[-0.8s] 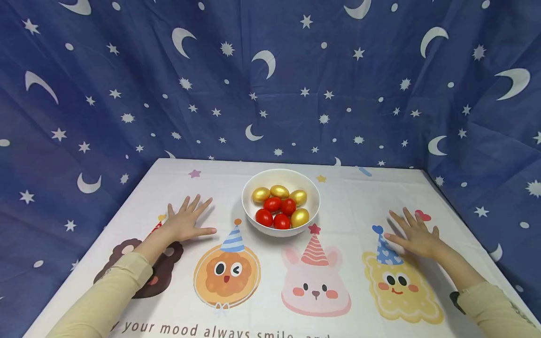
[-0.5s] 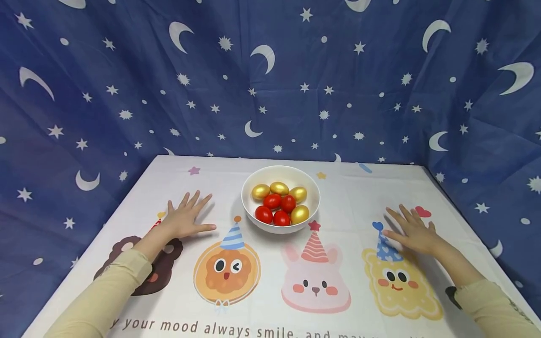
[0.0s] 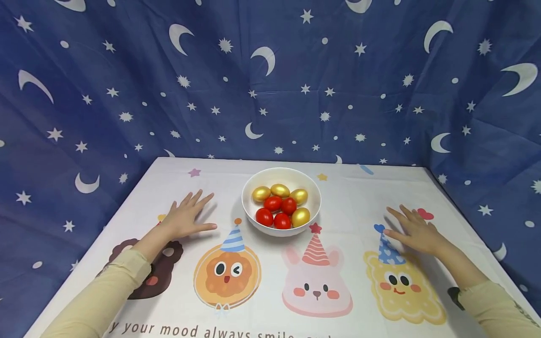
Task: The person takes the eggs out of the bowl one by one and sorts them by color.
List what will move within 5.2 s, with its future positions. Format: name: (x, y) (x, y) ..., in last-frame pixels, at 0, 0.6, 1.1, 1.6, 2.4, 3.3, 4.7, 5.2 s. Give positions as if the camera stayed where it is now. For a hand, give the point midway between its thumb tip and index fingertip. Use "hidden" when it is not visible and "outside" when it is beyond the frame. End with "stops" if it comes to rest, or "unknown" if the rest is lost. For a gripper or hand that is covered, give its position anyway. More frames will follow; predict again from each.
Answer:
left hand: (214, 209) (214, 213) (214, 217) (213, 207) (231, 188) (240, 188) (246, 189) (246, 189)
right hand: (385, 220) (385, 223) (379, 221) (372, 217) (347, 211) (314, 206) (294, 217) (292, 221)

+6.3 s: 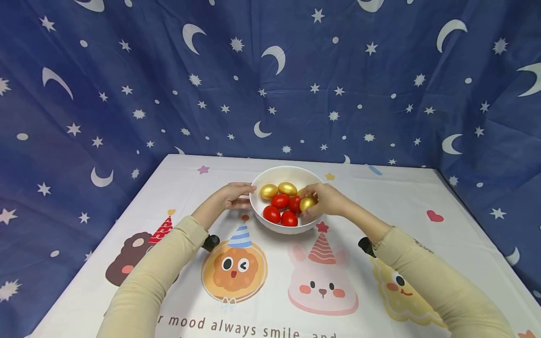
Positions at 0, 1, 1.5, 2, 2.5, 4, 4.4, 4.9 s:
golden egg: (309, 205) (327, 189) (345, 193) (349, 194) (345, 199) (337, 204) stops
right hand: (302, 206) (318, 189) (336, 182) (345, 187) (340, 193) (333, 196) (333, 196) (335, 192)

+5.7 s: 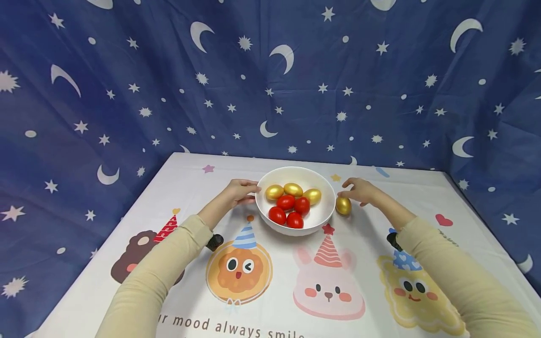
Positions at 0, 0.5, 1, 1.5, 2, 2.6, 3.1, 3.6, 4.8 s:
right hand: (340, 191) (338, 184) (331, 181) (321, 182) (312, 188) (307, 195) (305, 199) (305, 196) (311, 194)

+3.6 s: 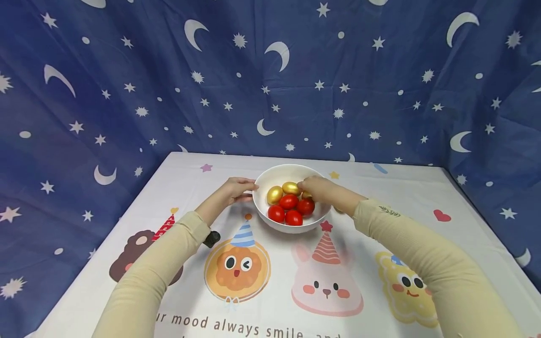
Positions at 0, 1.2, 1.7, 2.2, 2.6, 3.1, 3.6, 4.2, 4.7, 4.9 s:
golden egg: (307, 194) (309, 190) (310, 191) (310, 192) (312, 189) (315, 187) (328, 193) (350, 199) (360, 200) (362, 199)
right hand: (302, 194) (308, 192) (306, 193) (306, 195) (307, 192) (310, 187) (325, 193) (347, 199) (357, 197) (359, 195)

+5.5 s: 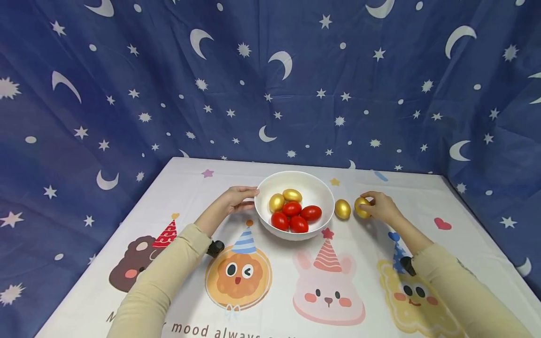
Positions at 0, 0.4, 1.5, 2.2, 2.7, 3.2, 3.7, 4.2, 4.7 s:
right hand: (358, 202) (356, 204) (353, 200) (353, 193) (342, 182) (324, 181) (303, 184) (288, 181) (286, 179)

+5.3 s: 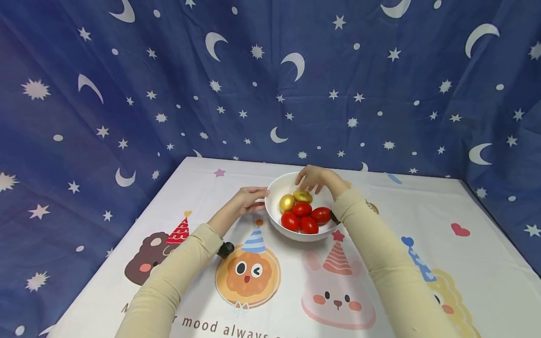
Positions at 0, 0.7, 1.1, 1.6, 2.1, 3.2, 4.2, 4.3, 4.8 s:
golden egg: (303, 196) (305, 197) (304, 196) (304, 192) (307, 193) (313, 199) (322, 206) (323, 207) (327, 212)
right hand: (297, 188) (296, 196) (296, 194) (298, 190) (300, 190) (305, 197) (316, 204) (317, 203) (323, 209)

